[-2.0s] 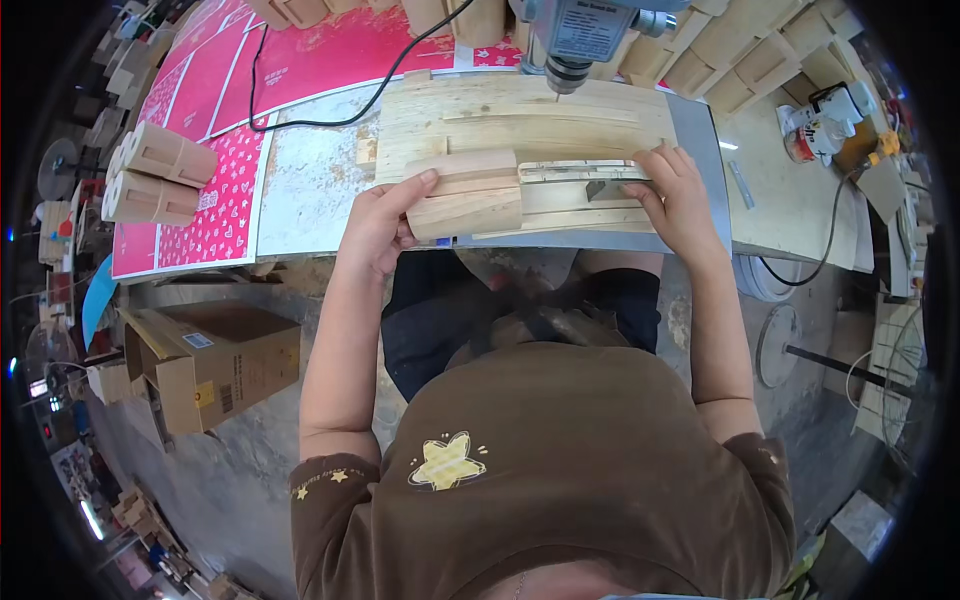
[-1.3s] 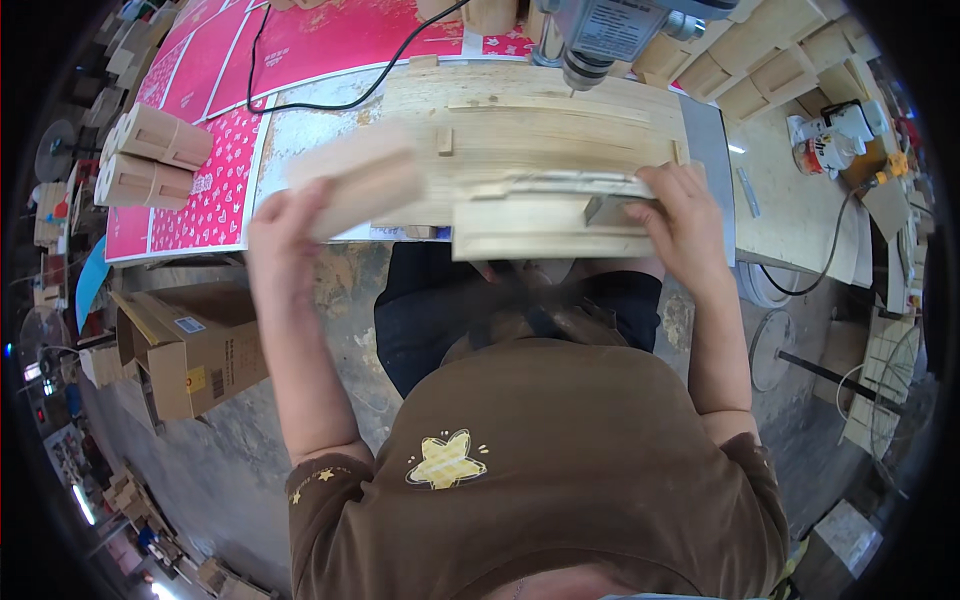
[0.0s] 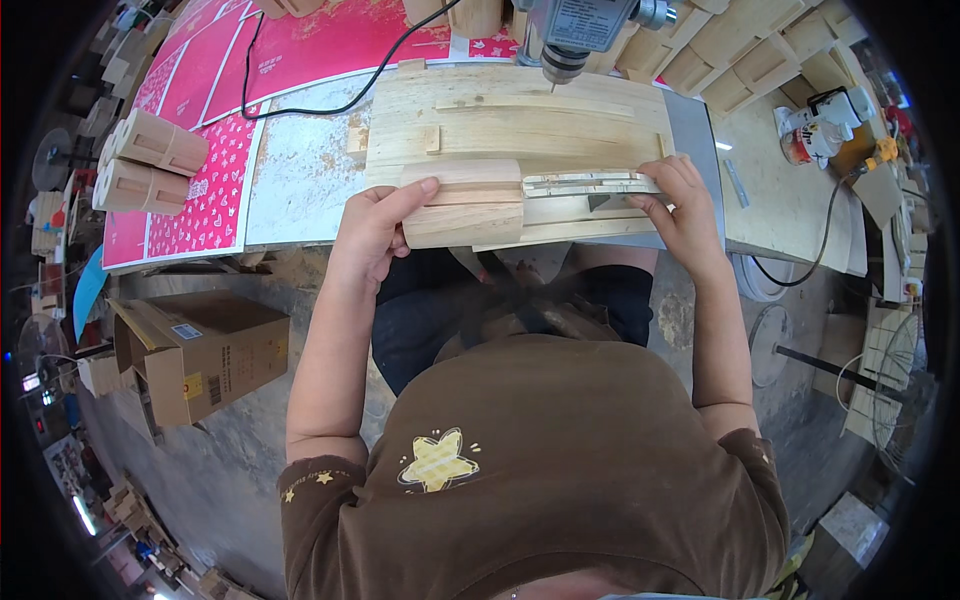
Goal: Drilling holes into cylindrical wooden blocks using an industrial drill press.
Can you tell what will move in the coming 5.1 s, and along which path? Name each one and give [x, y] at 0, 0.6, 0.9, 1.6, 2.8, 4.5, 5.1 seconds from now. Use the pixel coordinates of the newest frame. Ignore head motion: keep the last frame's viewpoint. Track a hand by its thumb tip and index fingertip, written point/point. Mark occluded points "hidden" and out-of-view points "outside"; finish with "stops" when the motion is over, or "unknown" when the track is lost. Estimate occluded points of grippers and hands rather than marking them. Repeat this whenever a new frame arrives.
slotted cylindrical wooden block: [463, 202] [511, 214] [496, 206] [493, 238] [522, 262] [518, 174] [524, 118]
wooden drilling jig with guide arm: [578, 207] [562, 220] [549, 209] [543, 242] [565, 273] [564, 178] [565, 132]
left hand: [429, 177]/[422, 205] [473, 200]/[468, 224] [479, 244]/[454, 216] [469, 239]/[468, 223] [509, 284]/[491, 256] [500, 226]/[472, 172] [494, 174]/[468, 121]
right hand: [637, 199]/[643, 173] [616, 215]/[614, 185] [598, 206]/[599, 173] [563, 141]/[518, 123] [638, 273]/[648, 255] [629, 186]/[639, 157] [608, 148]/[642, 142]

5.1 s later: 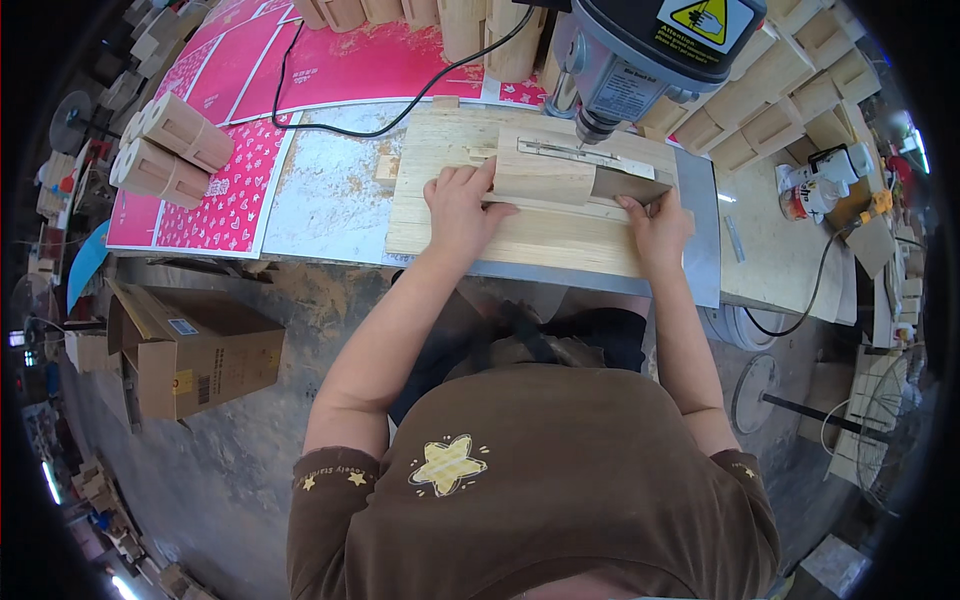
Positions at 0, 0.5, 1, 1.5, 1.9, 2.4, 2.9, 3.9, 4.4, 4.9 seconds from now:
slotted cylindrical wooden block: [546, 167] [536, 167] [530, 169] [538, 165] [540, 166] [578, 170] [581, 173] [521, 176] [480, 208] [565, 175]
wooden drilling jig with guide arm: [582, 183] [575, 180] [568, 181] [576, 180] [578, 179] [611, 186] [615, 191] [605, 193] [581, 223] [588, 186]
drill press feed lever with red knob: hidden hidden [714, 101] [678, 136] [681, 136] [683, 131] [684, 127] hidden hidden hidden
left hand: [512, 216]/[494, 163] [506, 211]/[496, 163] [501, 211]/[494, 166] [505, 208]/[498, 164] [509, 208]/[502, 163] [541, 212]/[531, 166] [542, 207]/[531, 169] [489, 208]/[478, 188] [450, 179]/[442, 203] [534, 217]/[507, 174]
right hand: [619, 201]/[651, 198] [746, 115]/[750, 94] [740, 86]/[735, 77] [659, 170]/[657, 165] [660, 169]/[660, 177] outside [649, 176]/[655, 168] [646, 198]/[652, 179] [633, 217]/[641, 196] [633, 191]/[642, 163]

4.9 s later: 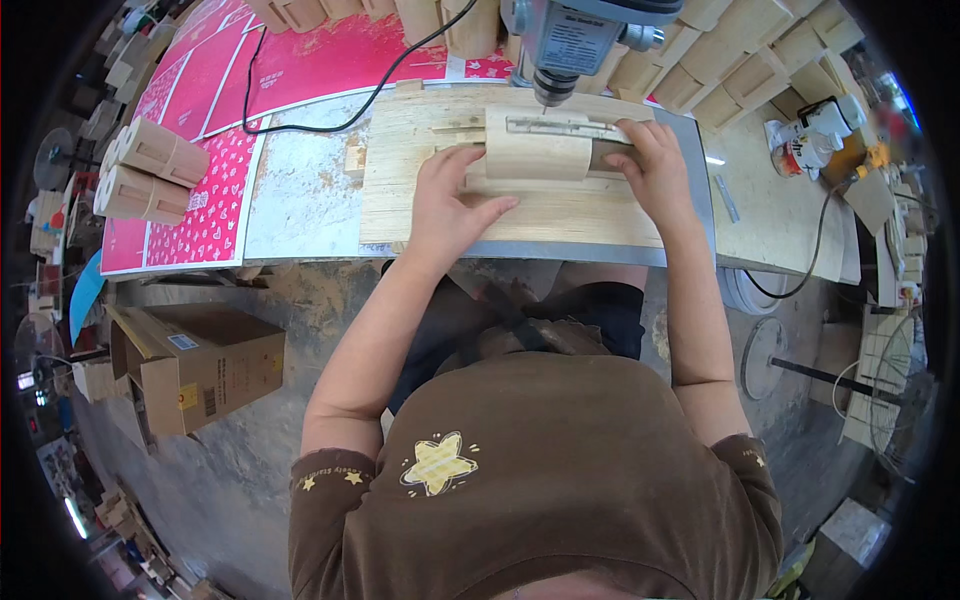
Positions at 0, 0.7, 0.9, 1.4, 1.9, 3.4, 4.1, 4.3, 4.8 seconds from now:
slotted cylindrical wooden block: [537, 145] [511, 139] [511, 139] [512, 140] [552, 141] [548, 146] [230, 205] [191, 212] [179, 194]
wooden drilling jig with guide arm: [562, 154] [553, 149] [553, 149] [554, 150] [588, 153] [580, 156] [578, 211] [588, 200] [579, 210]
drill press feed lever with red knob: hidden hidden [702, 7] [653, 89] hidden hidden hidden hidden hidden
left hand: [508, 192]/[476, 151] [485, 188]/[466, 144] [482, 188]/[464, 144] [482, 187]/[466, 144] [519, 186]/[501, 140] [516, 184]/[503, 151] [234, 208]/[218, 201] [194, 212]/[184, 204] [183, 194]/[167, 189]
right hand: [613, 155]/[618, 126] outside outside [625, 136]/[625, 132] outside [631, 164]/[634, 141] [651, 221]/[652, 201] [657, 221]/[659, 202] [645, 235]/[649, 213]

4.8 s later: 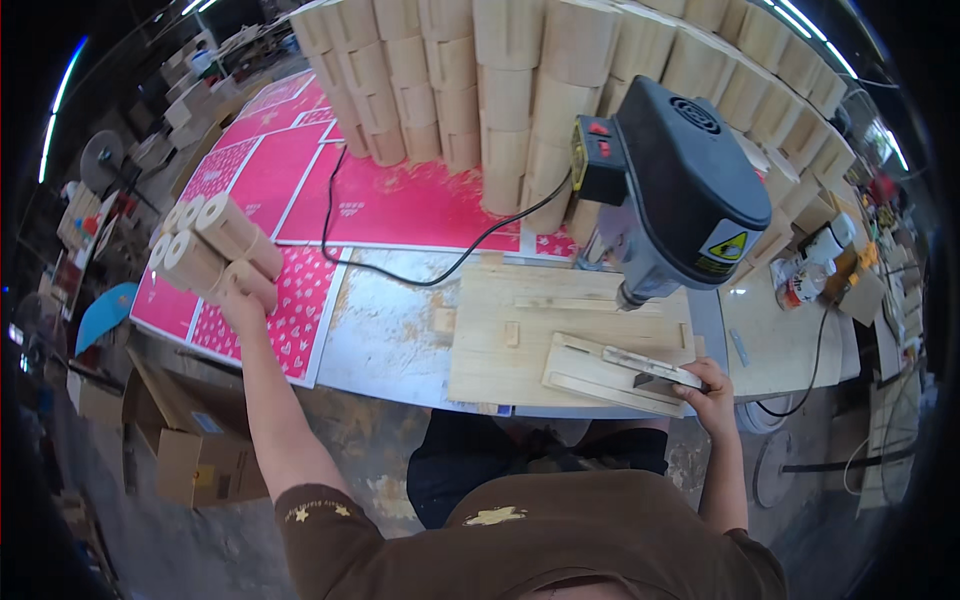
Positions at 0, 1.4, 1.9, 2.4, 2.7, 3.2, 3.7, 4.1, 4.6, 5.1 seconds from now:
wooden drilling jig with guide arm: [626, 375] [625, 374] [625, 376] [614, 359] [619, 365] [616, 368] [610, 324] stops
slotted cylindrical wooden block: [507, 33] [573, 36] [457, 39] [526, 361] [532, 365] [577, 363] [582, 317] [575, 314] stops
drill press feed lever with red knob: hidden [723, 187] [723, 187] hidden hidden hidden hidden hidden [711, 267] [698, 289]
left hand: [250, 287]/[234, 274] [605, 51]/[541, 9] [438, 30]/[374, 18] [543, 342]/[531, 318] [555, 352]/[552, 329] [513, 300]/[523, 298] [570, 355]/[549, 311] [554, 358]/[546, 315] [549, 355]/[542, 314] [554, 357]/[546, 325]
right hand: [677, 392]/[681, 374] [665, 390]/[672, 370] [667, 389]/[674, 369] [669, 349]/[668, 331] [668, 349]/[664, 331] [651, 366]/[654, 343] [647, 323]/[652, 297] [738, 244]/[744, 222] [730, 291]/[724, 295] [700, 323]/[699, 324]

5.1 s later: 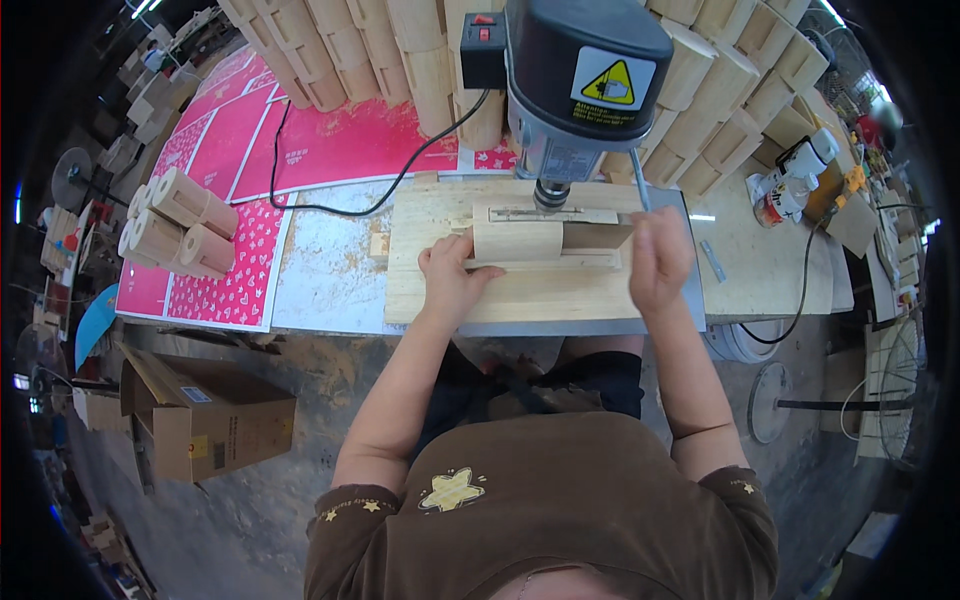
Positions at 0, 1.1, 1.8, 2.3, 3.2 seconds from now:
wooden drilling jig with guide arm: [552, 238] [580, 238] [574, 241] [559, 266] [553, 234]
slotted cylindrical wooden block: [518, 229] [546, 231] [532, 235] [463, 266] [516, 228]
left hand: [498, 273]/[485, 240] [527, 271]/[509, 229] [505, 268]/[494, 243] [433, 248]/[427, 269] [497, 270]/[480, 229]
right hand: [640, 215]/[640, 217] [650, 188]/[650, 193] [608, 241]/[617, 220] [604, 258]/[613, 237] [588, 227]/[591, 199]

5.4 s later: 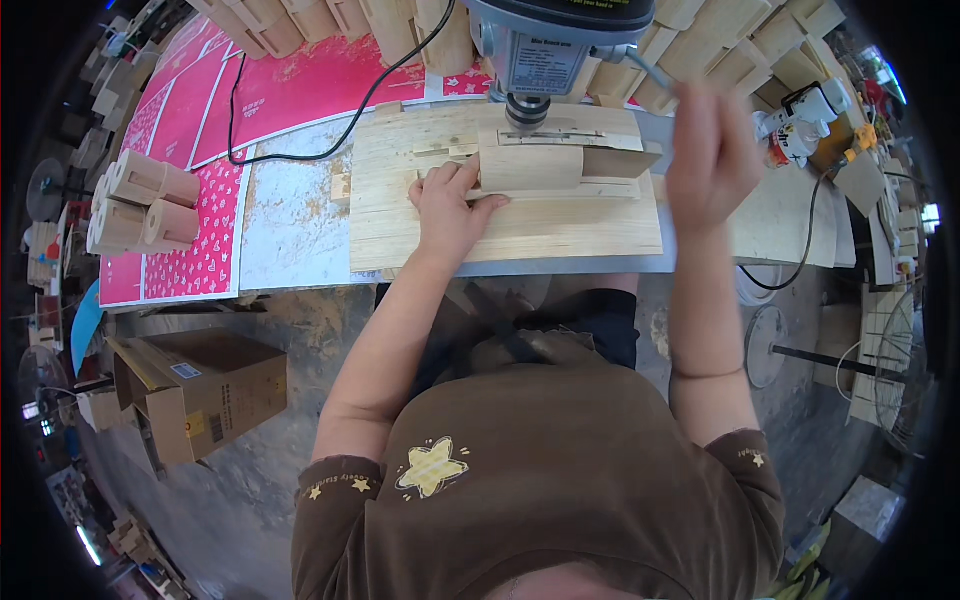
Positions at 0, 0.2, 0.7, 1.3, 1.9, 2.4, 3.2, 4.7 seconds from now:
wooden drilling jig with guide arm: [567, 165] [577, 165] [560, 165] [544, 198] [535, 162] [542, 163] [551, 163] [576, 163]
slotted cylindrical wooden block: [531, 157] [539, 157] [473, 166] [469, 198] [497, 159] [500, 158] [516, 155] [541, 157]
drill press feed lever with red knob: [655, 73] hidden hidden hidden hidden hidden hidden [675, 19]
left hand: [504, 200]/[487, 159] [514, 196]/[497, 161] [449, 196]/[430, 173] [437, 171]/[434, 192] [476, 209]/[455, 162] [477, 206]/[460, 162] [487, 208]/[469, 160] [510, 197]/[491, 161]
right hand: [657, 101]/[655, 99] outside [611, 159]/[612, 139] [592, 187]/[594, 160] [579, 153]/[592, 101] outside [715, 42]/[698, 47] outside

